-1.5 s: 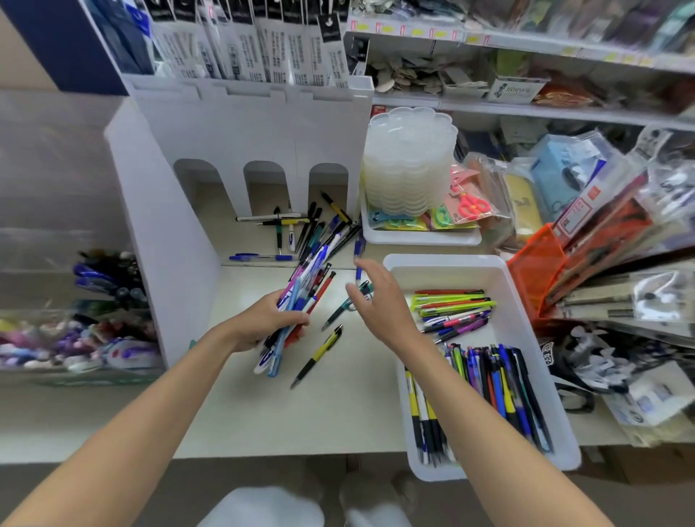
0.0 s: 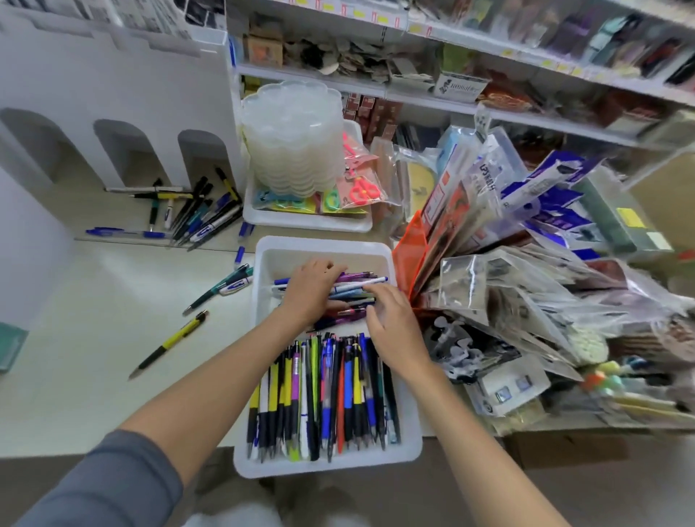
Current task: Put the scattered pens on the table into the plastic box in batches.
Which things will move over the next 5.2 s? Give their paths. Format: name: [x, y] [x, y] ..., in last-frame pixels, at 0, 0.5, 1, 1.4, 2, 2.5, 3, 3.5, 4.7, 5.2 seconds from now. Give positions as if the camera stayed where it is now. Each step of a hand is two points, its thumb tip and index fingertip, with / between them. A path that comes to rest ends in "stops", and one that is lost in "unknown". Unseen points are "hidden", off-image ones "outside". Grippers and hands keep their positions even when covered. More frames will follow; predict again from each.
bunch of multicolored pens: [335, 287] [328, 296] [325, 296] [328, 298] [316, 302] [316, 304] [314, 305] [319, 304] [323, 299] [323, 300]
left hand: [349, 303]/[344, 269] [311, 291]/[315, 269] [305, 281]/[304, 264] [315, 299]/[323, 276] [263, 276]/[261, 255] [263, 276]/[262, 259] [265, 277]/[264, 262] [284, 276]/[292, 263] [279, 270]/[283, 251] [251, 266]/[262, 255]
right hand: [372, 308]/[364, 287] [361, 295]/[346, 262] [350, 284]/[340, 268] [355, 303]/[330, 265] [328, 301]/[329, 299] [340, 299]/[328, 282] [329, 309]/[320, 297] [342, 296]/[330, 277] [326, 322]/[322, 284] [332, 293]/[325, 269]

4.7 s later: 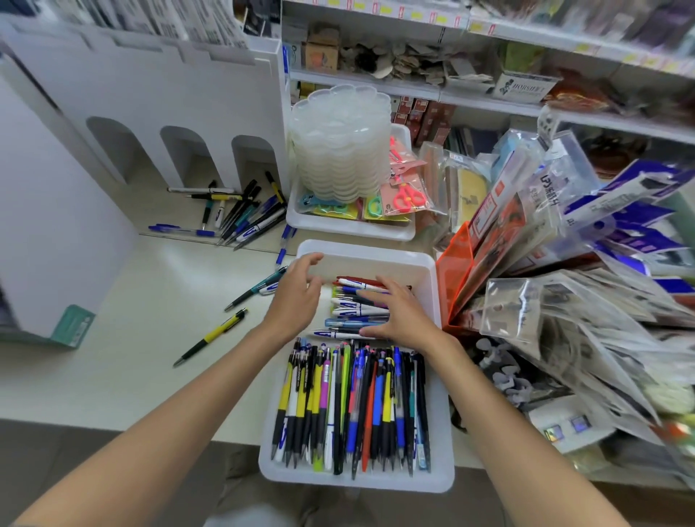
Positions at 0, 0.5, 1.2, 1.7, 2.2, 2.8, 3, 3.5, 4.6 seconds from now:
bunch of multicolored pens: [358, 306] [358, 307] [375, 313] stops
small bunch of yellow, teal and white pens: [239, 308] [239, 308] [178, 296] [255, 265] [265, 267] [232, 254] [234, 260] [264, 299] [363, 294]
left hand: [316, 275]/[321, 256] [290, 269]/[301, 258] [203, 314]/[193, 317] [293, 292]/[276, 262] [271, 281]/[270, 272] [246, 274]/[254, 257] [252, 282]/[258, 264] [297, 306]/[297, 300] [353, 301]/[351, 277]
right hand: [360, 330]/[359, 291] [367, 302]/[363, 276] [291, 290]/[293, 268] [305, 296]/[306, 276] [310, 294]/[310, 274] [319, 269]/[319, 252] [288, 242]/[303, 229] [286, 256]/[282, 244] [379, 303]/[368, 288]

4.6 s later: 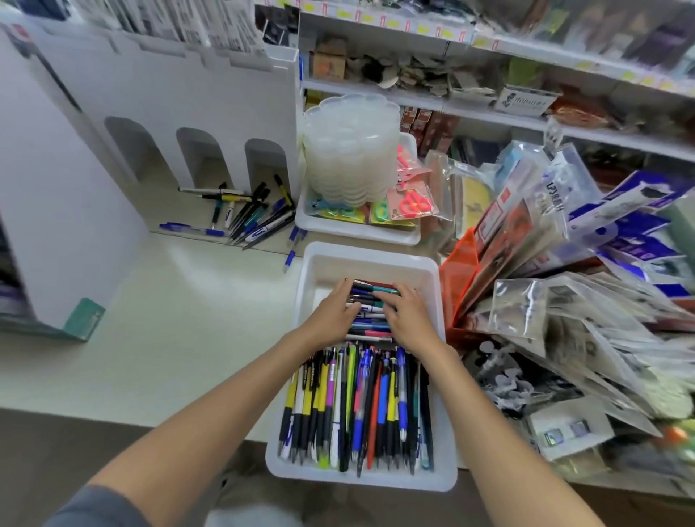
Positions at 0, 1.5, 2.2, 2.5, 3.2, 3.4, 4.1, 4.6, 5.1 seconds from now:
bunch of mostly black and blue pens: [252, 215] [252, 219] [255, 223] [254, 227] [253, 228] [255, 226] [206, 236] [199, 248] [214, 258]
blue and clear pen: hidden hidden hidden hidden hidden hidden hidden [199, 226] [206, 239]
blue and clear pen: hidden hidden hidden hidden hidden hidden [208, 306] [228, 337] [198, 271]
left hand: [360, 302]/[358, 279] [242, 217]/[232, 210] [242, 234]/[236, 228] [244, 234]/[245, 233] [255, 245]/[237, 230] [246, 245]/[235, 236] [210, 253]/[213, 249] [206, 265]/[215, 258] [217, 272]/[230, 262]
right hand: [384, 305]/[373, 290] [256, 235]/[264, 215] [264, 236]/[277, 220] [267, 242]/[273, 224] [278, 248]/[278, 227] [276, 254]/[276, 233] [235, 222]/[258, 211] [251, 305]/[272, 288] [237, 245]/[241, 231]

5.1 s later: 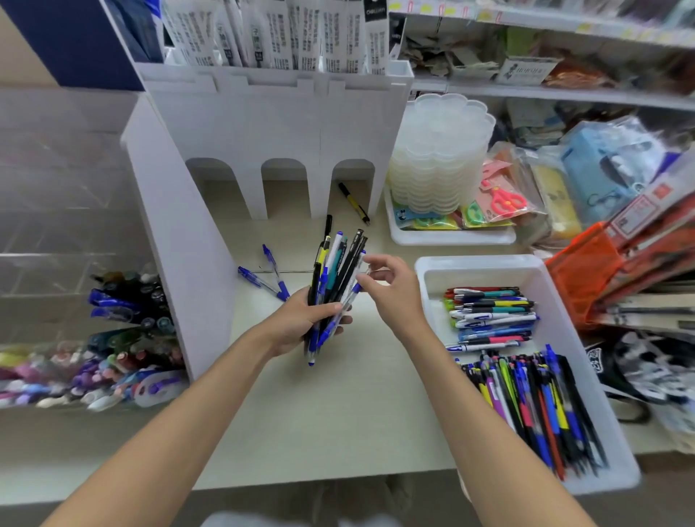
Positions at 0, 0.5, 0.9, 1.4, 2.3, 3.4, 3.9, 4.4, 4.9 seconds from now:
bunch of mostly black and blue pens: [331, 291] [384, 288] [489, 255] [463, 310] [443, 263] [480, 287] [486, 302] [485, 311] [486, 311]
blue and clear pen: [341, 312] [395, 321] [516, 290] [490, 343] [477, 272] hidden hidden hidden hidden
left hand: [342, 306]/[346, 293] [402, 305]/[404, 301] [506, 275]/[505, 273] [489, 324]/[499, 329] [474, 275]/[471, 277] [483, 315]/[478, 315] [495, 305]/[481, 284] [475, 298]/[455, 279] [470, 301]/[456, 281]
right hand: [360, 276]/[363, 261] [404, 272]/[411, 254] [528, 301]/[527, 279] [464, 256]/[477, 215] [506, 232]/[498, 227] [518, 301]/[543, 248] [519, 311]/[507, 294] [503, 310]/[488, 281] [503, 310]/[495, 287]

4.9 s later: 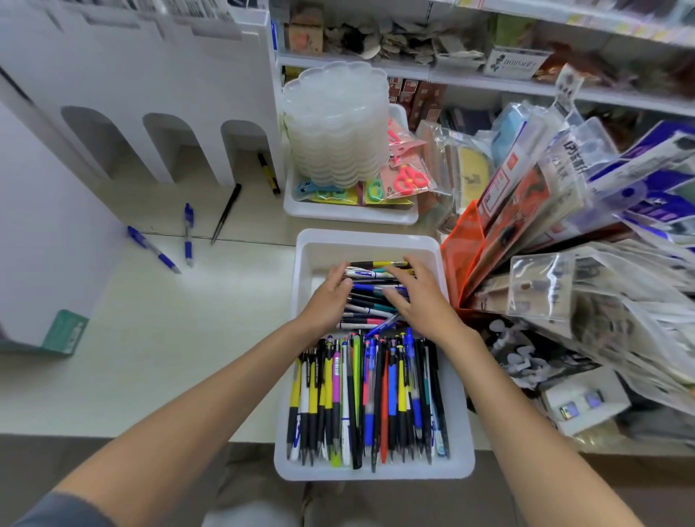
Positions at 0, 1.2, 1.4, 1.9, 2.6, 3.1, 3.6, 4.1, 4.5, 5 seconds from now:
blue and clear pen: [153, 249] [153, 249] [153, 249] [143, 241] [174, 221] [197, 234] [201, 234] [219, 240] [351, 260] [381, 269]
blue and clear pen: [189, 234] [189, 234] [189, 234] [189, 234] [192, 237] [208, 236] [210, 234] [223, 236] [356, 256] [385, 265]
black pen: [226, 213] [226, 213] [226, 213] [226, 213] [226, 213] [211, 218] [212, 223] [225, 230] [350, 271] hidden
yellow and black pen: [268, 173] [268, 173] [268, 173] [268, 173] [262, 182] [224, 209] [221, 237] [228, 242] [345, 267] [382, 285]
left hand: [349, 278]/[347, 259] [346, 257]/[346, 246] [297, 220]/[298, 210] [175, 230]/[166, 216] [186, 216]/[178, 211] [186, 220]/[188, 207] [215, 250]/[187, 230] [192, 256]/[194, 252] [338, 276]/[341, 279] [369, 288]/[388, 265]
right hand: [386, 291]/[387, 267] [390, 275]/[380, 255] [346, 248]/[332, 231] [251, 217]/[244, 194] [227, 204]/[259, 195] [206, 229]/[226, 221] [228, 242]/[230, 232] [274, 237]/[269, 221] [368, 256]/[364, 233] [400, 272]/[402, 251]

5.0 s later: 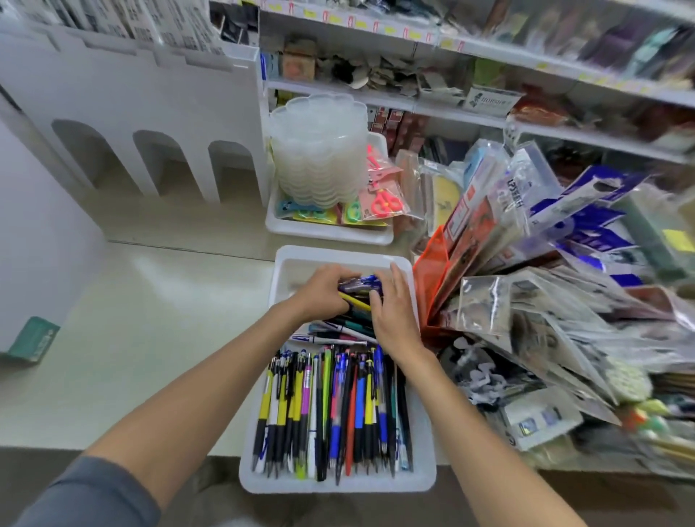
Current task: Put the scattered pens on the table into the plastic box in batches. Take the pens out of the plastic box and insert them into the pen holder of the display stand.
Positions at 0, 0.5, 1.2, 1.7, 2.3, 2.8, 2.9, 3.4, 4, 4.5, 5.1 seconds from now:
white plastic box: [340, 361] [340, 361] [347, 363] [289, 345] [266, 348] [154, 338] [161, 336] [178, 325] [155, 331] stops
yellow and black pen: [355, 301] [355, 299] [185, 282] stops
left hand: [343, 304]/[363, 282] [335, 298]/[343, 275] [277, 313]/[265, 293] [219, 296]/[213, 278] [191, 343]/[179, 331] [63, 336]/[56, 320] [72, 331]/[67, 313] [91, 322]/[87, 303] [97, 348]/[89, 315] [133, 357]/[75, 325] [131, 343]/[92, 338]
right hand: [374, 290]/[377, 270] [351, 301]/[357, 280] [368, 309]/[366, 295] [334, 336]/[335, 316] [345, 348]/[347, 370] [239, 335]/[234, 343] [243, 332]/[237, 340] [250, 326]/[247, 340] [205, 337]/[230, 304] [167, 362]/[188, 321] [154, 370]/[175, 321]

